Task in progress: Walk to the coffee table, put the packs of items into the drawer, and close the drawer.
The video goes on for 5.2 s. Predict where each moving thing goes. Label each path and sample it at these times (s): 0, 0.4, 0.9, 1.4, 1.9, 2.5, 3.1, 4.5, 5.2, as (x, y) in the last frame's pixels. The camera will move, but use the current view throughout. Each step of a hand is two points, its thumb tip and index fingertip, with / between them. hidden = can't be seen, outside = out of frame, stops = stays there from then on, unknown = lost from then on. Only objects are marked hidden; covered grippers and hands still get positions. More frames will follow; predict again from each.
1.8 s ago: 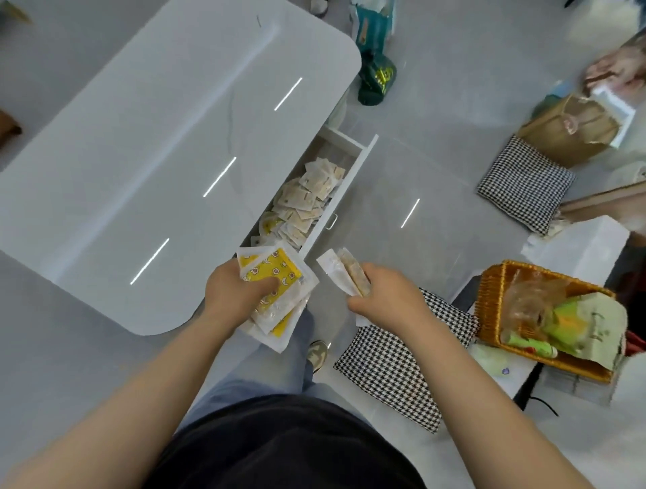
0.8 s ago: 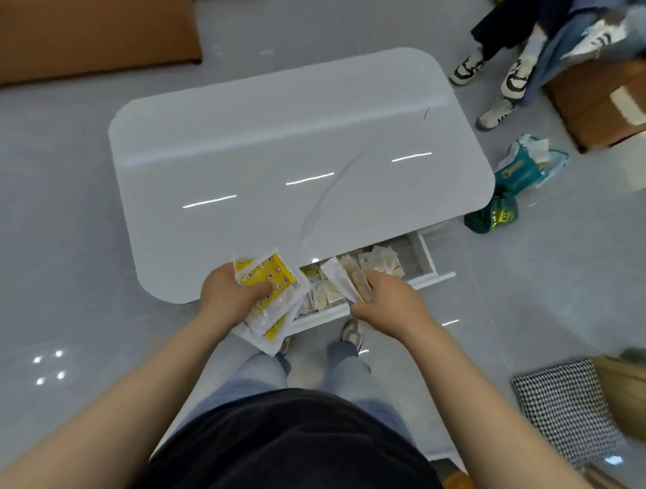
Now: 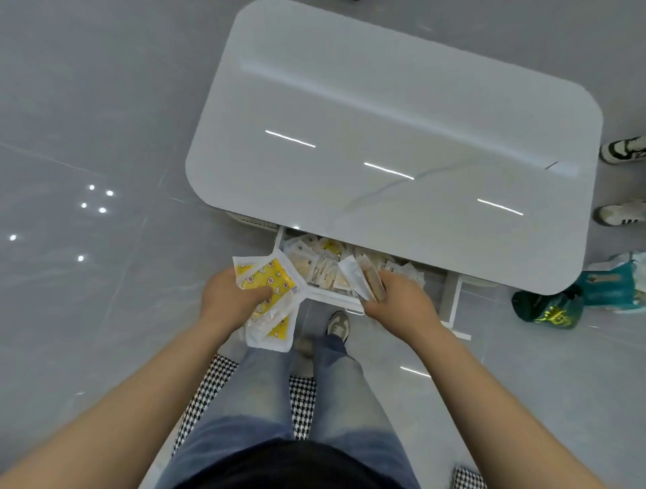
bunch of yellow and clear packets: (271, 295) (275, 281) (289, 270) (299, 261) (301, 255) (299, 255) stops
bunch of white and beige packets: (362, 278) (354, 278) (345, 272) (341, 267) (337, 266) (325, 267) (328, 269) (328, 269) hidden
left hand: (272, 290)/(266, 281) (276, 277)/(271, 270) (289, 266)/(282, 262) (297, 256)/(289, 255) (302, 253)/(294, 252) (292, 264)/(288, 261) (296, 271)/(292, 263) (146, 306)/(137, 264) outside
right hand: (367, 300)/(375, 295) (355, 293)/(363, 285) (347, 281)/(354, 276) (344, 274)/(349, 268) (339, 271)/(343, 262) (336, 261)/(333, 251) (345, 270)/(345, 257) (207, 286)/(190, 251) outside

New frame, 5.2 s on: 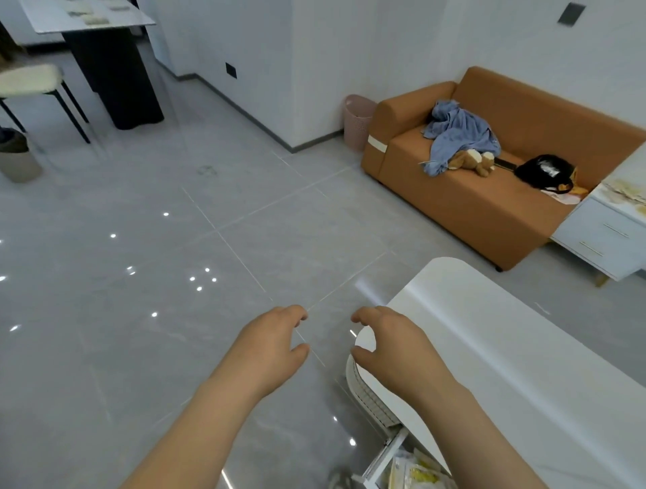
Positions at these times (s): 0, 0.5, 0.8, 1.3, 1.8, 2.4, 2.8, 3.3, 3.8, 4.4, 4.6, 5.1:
left hand: (312, 332)/(311, 303) (318, 222)/(319, 203) (324, 186)/(326, 173) (324, 137)/(329, 129) (367, 125)/(374, 120) (439, 109)/(444, 106) (472, 95)/(478, 94) (520, 101)/(527, 101) (578, 109)/(584, 110) (627, 117)/(632, 119) (634, 119)/(636, 121) outside
right hand: (355, 338)/(347, 306) (349, 231)/(346, 213) (350, 196)/(349, 182) (346, 146)/(351, 136) (386, 134)/(392, 128) (459, 115)/(465, 110) (490, 103)/(498, 100) (537, 109)/(546, 109) (599, 117)/(607, 118) outside outside outside

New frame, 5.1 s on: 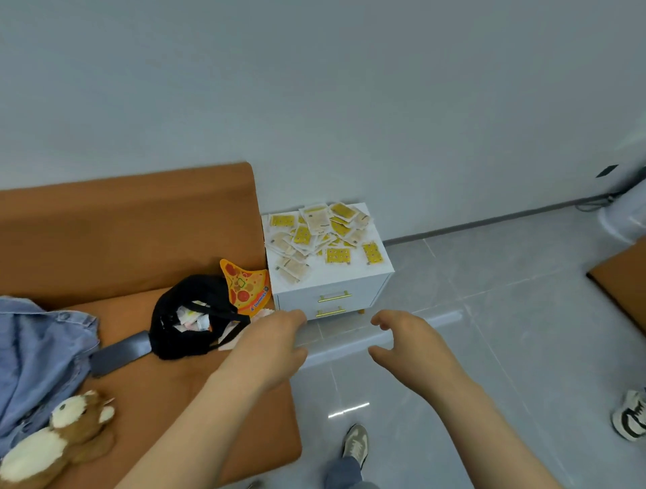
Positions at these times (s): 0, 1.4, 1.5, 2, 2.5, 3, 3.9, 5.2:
left hand: (302, 343)/(304, 323) (337, 187)/(334, 179) (335, 186)/(331, 178) (333, 189)/(325, 184) (333, 209)/(322, 203) (331, 222)/(318, 206) (326, 221)/(317, 208) (321, 214)/(313, 208)
right hand: (371, 338)/(369, 309) (385, 185)/(383, 176) (383, 183)/(381, 174) (375, 175)/(372, 169) (362, 200)/(360, 191) (346, 220)/(346, 200) (348, 220)/(345, 204) (354, 217)/(346, 208)

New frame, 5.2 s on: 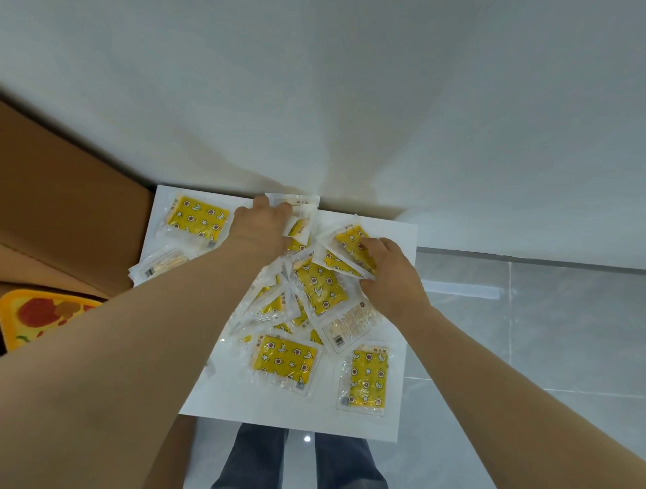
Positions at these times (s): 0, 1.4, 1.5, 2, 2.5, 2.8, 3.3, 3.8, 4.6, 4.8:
small bunch of clear printed packets: (294, 226) (283, 266) (285, 268) (268, 306) (244, 328) (237, 332) (225, 335) (231, 330) (240, 328) (241, 330)
stack of yellow packets with printed backs: (350, 251) (362, 276) (366, 277) (367, 284) (361, 308) (349, 299) (341, 275) (338, 273) (346, 266) (357, 271)
left hand: (291, 236)/(284, 208) (282, 266)/(280, 255) (285, 269)/(284, 254) (266, 304)/(278, 284) (242, 329)/(245, 299) (232, 332)/(238, 306) (221, 335)/(228, 314) (224, 327)/(231, 305) (235, 328)/(241, 302) (236, 333)/(244, 307)
right hand: (365, 277)/(360, 239) (372, 303)/(364, 269) (370, 311)/(363, 271) (352, 327)/(350, 290) (342, 321)/(350, 314) (365, 321)/(357, 326) (299, 306)/(347, 267) (299, 299)/(346, 267) (350, 294)/(352, 285) (355, 303)/(358, 299)

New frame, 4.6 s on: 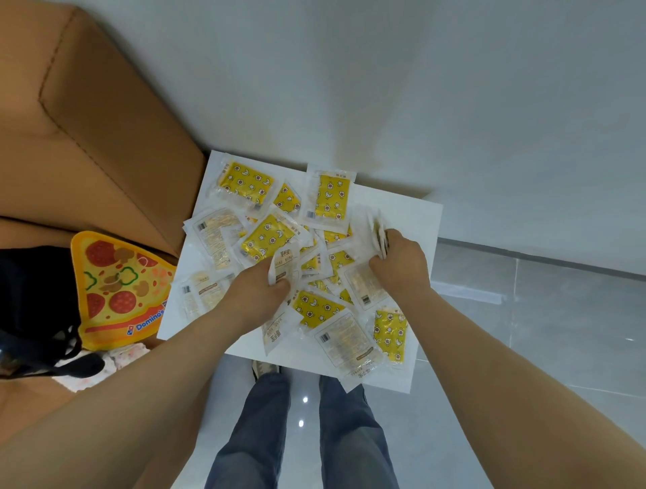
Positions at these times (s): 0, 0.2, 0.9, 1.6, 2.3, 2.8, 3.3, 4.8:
small bunch of clear printed packets: (284, 277) (287, 277) (66, 288) hidden hidden hidden hidden hidden
stack of yellow packets with printed backs: (376, 236) (389, 238) (555, 192) hidden hidden hidden hidden hidden
left hand: (285, 273)/(287, 254) (288, 274)/(292, 257) (47, 299)/(123, 198) unknown
right hand: (380, 258)/(382, 250) (387, 263)/(390, 259) (501, 295)/(521, 189) unknown

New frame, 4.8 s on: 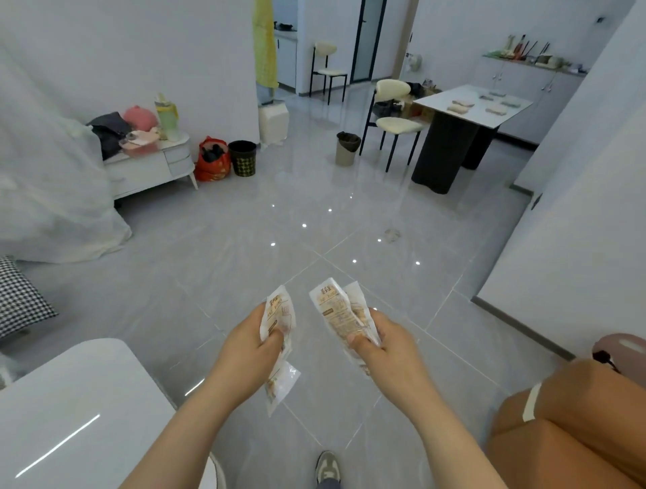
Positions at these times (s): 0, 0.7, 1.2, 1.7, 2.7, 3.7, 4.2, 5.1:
small bunch of clear printed packets: (280, 331) (242, 249) (172, 234) (140, 211) (36, 213) outside outside outside
stack of yellow packets with printed backs: (345, 316) (287, 224) (212, 208) (177, 184) (58, 188) outside outside outside
left hand: (279, 321)/(290, 312) (242, 240)/(248, 239) (171, 222)/(173, 232) (137, 205)/(138, 207) (25, 204)/(34, 213) outside outside outside
right hand: (351, 331)/(340, 316) (297, 227)/(285, 225) (220, 207)/(216, 213) (185, 180)/(186, 187) (66, 180)/(69, 187) outside outside outside

